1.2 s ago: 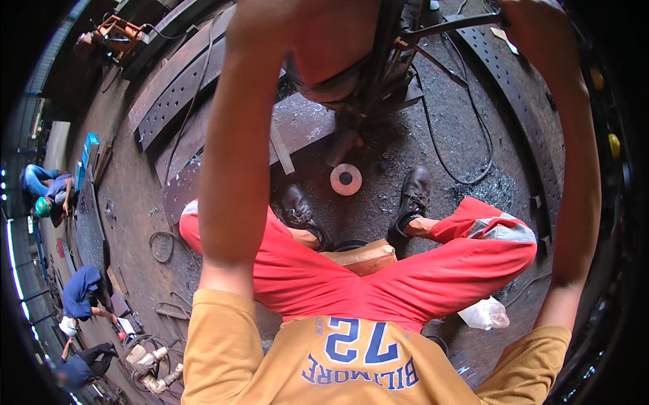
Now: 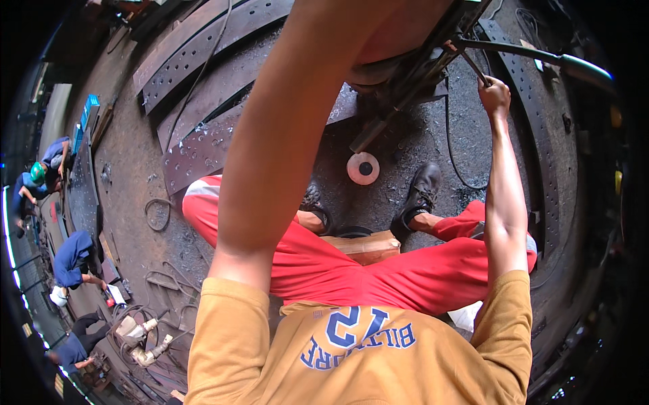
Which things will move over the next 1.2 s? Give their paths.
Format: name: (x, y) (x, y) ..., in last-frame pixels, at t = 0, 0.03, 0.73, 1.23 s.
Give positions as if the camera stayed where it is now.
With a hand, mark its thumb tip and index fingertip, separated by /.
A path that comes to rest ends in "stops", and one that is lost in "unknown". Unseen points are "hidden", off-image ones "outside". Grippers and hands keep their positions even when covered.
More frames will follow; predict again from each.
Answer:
black spoked drill feed handle: (477, 51) (480, 51) (479, 45) (520, 59)
right hand: (482, 73)/(486, 75) (483, 74)/(486, 75) (483, 70)/(486, 69) (481, 93)/(498, 92)

